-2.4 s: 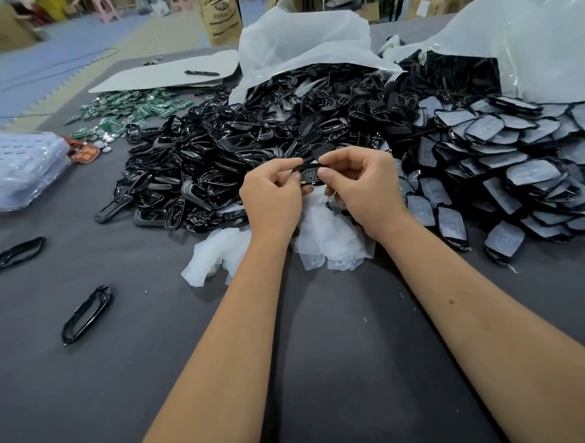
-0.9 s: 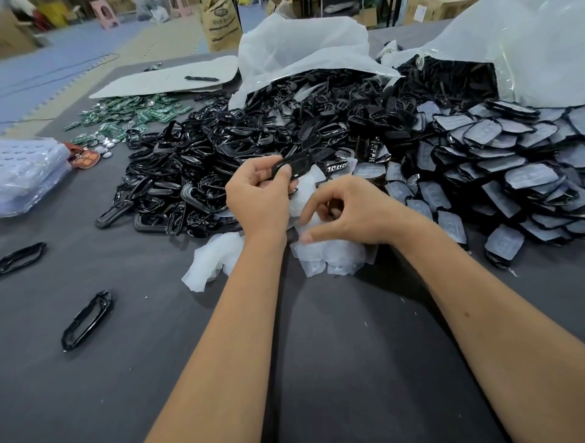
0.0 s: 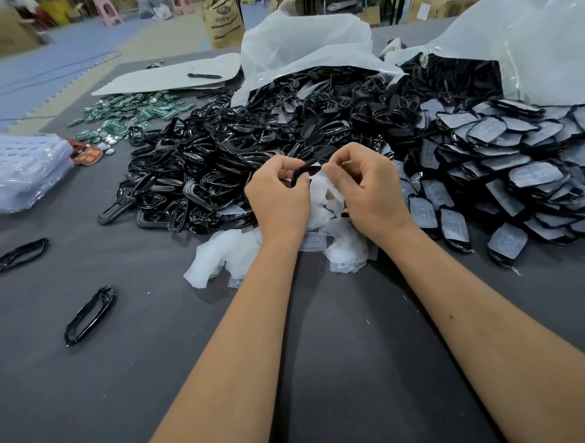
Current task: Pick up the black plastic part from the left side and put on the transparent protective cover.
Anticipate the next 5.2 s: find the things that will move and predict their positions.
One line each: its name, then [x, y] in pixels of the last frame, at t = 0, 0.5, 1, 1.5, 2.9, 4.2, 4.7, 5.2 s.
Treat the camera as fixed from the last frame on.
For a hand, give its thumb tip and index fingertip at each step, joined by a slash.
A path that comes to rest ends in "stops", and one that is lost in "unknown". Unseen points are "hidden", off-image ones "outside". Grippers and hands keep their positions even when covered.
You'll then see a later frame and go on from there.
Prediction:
black plastic key fob shell: [308, 170] [290, 155] [312, 166] [317, 163] [324, 174] [331, 175] [330, 173] [317, 171]
transparent protective cover: hidden hidden [322, 167] [324, 174] [326, 174] [331, 175] [330, 173] [317, 169]
left hand: [304, 175]/[305, 167] [280, 161]/[276, 154] [300, 174]/[303, 162] [303, 180]/[310, 160] [313, 175]/[318, 164] [326, 180]/[326, 166] [326, 182]/[323, 166] [313, 178]/[312, 163]
right hand: [327, 166]/[331, 176] [334, 162]/[342, 170] [332, 166]/[329, 163] [335, 164]/[336, 166] [335, 164]/[351, 165] [346, 168]/[337, 166] [338, 172]/[338, 164] [335, 164]/[326, 162]

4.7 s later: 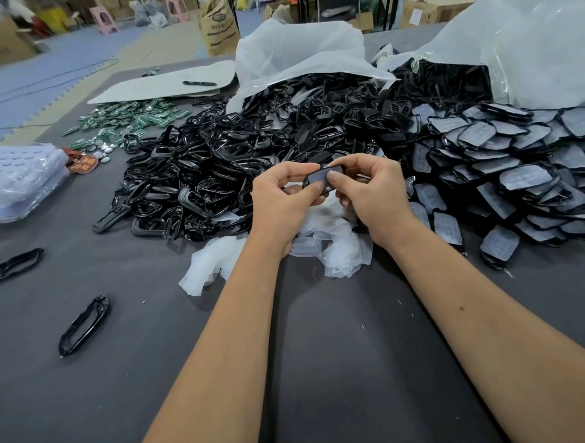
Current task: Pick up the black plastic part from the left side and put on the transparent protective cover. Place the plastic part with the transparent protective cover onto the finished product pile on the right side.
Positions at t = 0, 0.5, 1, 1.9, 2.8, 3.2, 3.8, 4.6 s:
black plastic key fob shell: [324, 178] [311, 177] [314, 165] [309, 170] [317, 171] [329, 165] [465, 125] hidden
transparent protective cover: [324, 178] [311, 175] hidden hidden hidden hidden hidden hidden
left hand: [320, 188]/[317, 172] [307, 183]/[306, 169] [304, 170]/[306, 166] [302, 170]/[307, 171] [308, 170]/[313, 171] [318, 177]/[319, 159] [429, 160]/[438, 127] [275, 183]/[276, 164]
right hand: [332, 177]/[331, 170] [328, 169]/[320, 167] [323, 171]/[323, 177] [326, 183]/[322, 168] [328, 174]/[324, 154] [348, 170]/[331, 157] [494, 128]/[467, 116] [333, 171]/[315, 155]

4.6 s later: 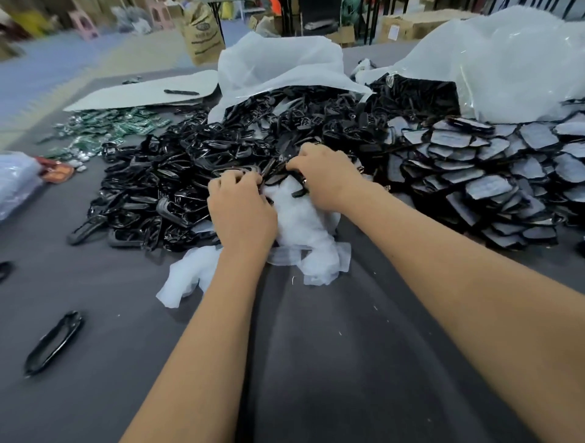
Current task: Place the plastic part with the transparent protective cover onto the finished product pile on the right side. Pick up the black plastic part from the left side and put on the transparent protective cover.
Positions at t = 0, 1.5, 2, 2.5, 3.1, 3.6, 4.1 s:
black plastic key fob shell: hidden [270, 186] [275, 188] [282, 189] [282, 186] [290, 183] [288, 186]
small black button insert: hidden [301, 169] [299, 172] [307, 172] [287, 186] stops
left hand: [254, 192]/[256, 174] [249, 172]/[266, 178] [256, 174]/[257, 179] [258, 181]/[266, 175] [269, 182]/[272, 180] [281, 187]/[272, 179] [283, 188]/[270, 183]
right hand: [312, 180]/[294, 165] [308, 178]/[300, 162] [304, 177]/[306, 173] [315, 171]/[311, 161] [297, 180]/[302, 182] [296, 181]/[312, 175] [296, 186]/[309, 182]

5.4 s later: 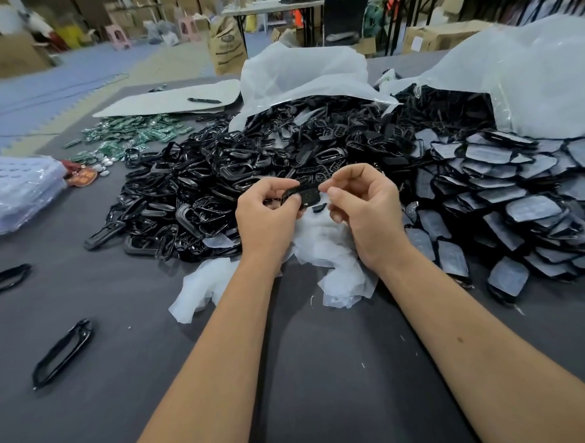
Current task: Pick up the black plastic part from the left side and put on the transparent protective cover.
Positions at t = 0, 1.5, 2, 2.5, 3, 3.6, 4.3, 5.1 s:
black plastic key fob shell: [302, 195] [277, 183] [274, 183] [285, 183] [304, 190] [312, 194] stops
small black button insert: [308, 195] [282, 180] [279, 180] [290, 181] [308, 189] hidden hidden hidden
transparent protective cover: hidden [330, 189] [332, 171] stops
transparent protective cover: hidden hidden hidden [340, 180] [336, 173] [315, 192] stops
left hand: [293, 199]/[297, 185] [271, 187]/[268, 175] [266, 189]/[265, 177] [277, 188]/[277, 178] [294, 196]/[297, 181] [292, 203]/[307, 185] [310, 197]/[309, 184] [310, 197]/[308, 188]
right hand: [330, 194]/[334, 184] [338, 180]/[340, 186] [317, 210]/[307, 181] [333, 189]/[338, 188] [338, 176]/[334, 180] [326, 184]/[332, 194] [329, 185]/[336, 195] [324, 187]/[333, 198]

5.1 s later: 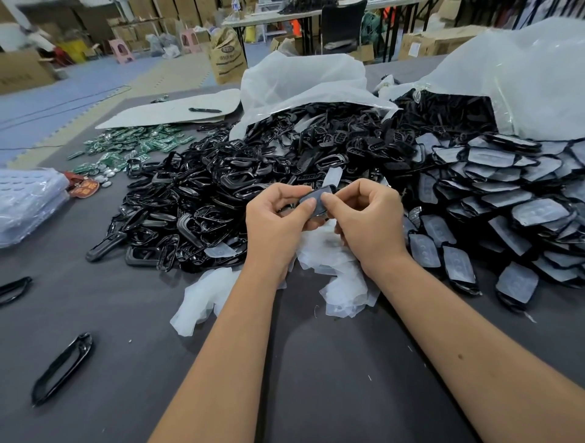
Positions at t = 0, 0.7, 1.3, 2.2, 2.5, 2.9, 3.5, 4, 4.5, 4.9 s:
black plastic key fob shell: [316, 201] [317, 202] [318, 203] [320, 207] [319, 205] [316, 206] [313, 206] [313, 209] [296, 208] [313, 199]
transparent protective cover: [316, 201] [317, 202] [318, 204] [320, 207] [319, 205] [316, 206] [314, 206] [313, 209] [296, 206] hidden
left hand: [311, 203]/[309, 195] [311, 205]/[310, 198] [310, 205]/[310, 197] [309, 207]/[311, 200] [307, 202]/[310, 197] [316, 208]/[310, 199] [309, 208]/[307, 200] [303, 208]/[306, 200] [288, 205]/[291, 202] [301, 197]/[306, 198]
right hand: [325, 194]/[334, 204] [323, 196]/[326, 197] [327, 202]/[327, 196] [331, 202]/[330, 200] [330, 200]/[329, 199] [328, 202]/[327, 198] [327, 202]/[324, 197] [326, 205]/[324, 197] [304, 217]/[301, 202] [323, 199]/[324, 209]

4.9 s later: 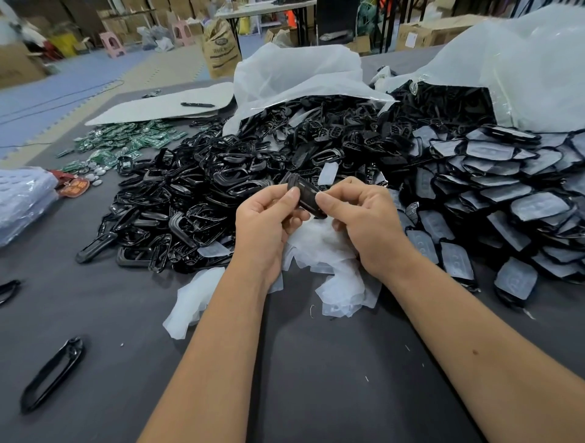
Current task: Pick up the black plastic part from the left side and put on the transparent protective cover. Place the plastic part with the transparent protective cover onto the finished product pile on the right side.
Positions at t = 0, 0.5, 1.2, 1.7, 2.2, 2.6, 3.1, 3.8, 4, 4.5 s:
black plastic key fob shell: [308, 195] [309, 193] [303, 190] [316, 197] [315, 200] [312, 197] [474, 138] [503, 151] stops
left hand: [295, 194]/[301, 195] [298, 189]/[305, 192] [291, 186]/[299, 192] [304, 190]/[311, 189] [302, 191]/[311, 189] [300, 190]/[305, 186] [453, 129]/[465, 128] [282, 198]/[284, 176] [277, 199]/[280, 189] [265, 168]/[270, 170]
right hand: [318, 196]/[319, 206] [323, 193]/[313, 186] [321, 197]/[309, 173] [326, 195]/[317, 176] [326, 195]/[321, 161] [320, 196]/[319, 168] [492, 140]/[474, 126] [359, 182]/[343, 171] [358, 189]/[344, 175] [352, 181]/[345, 166]

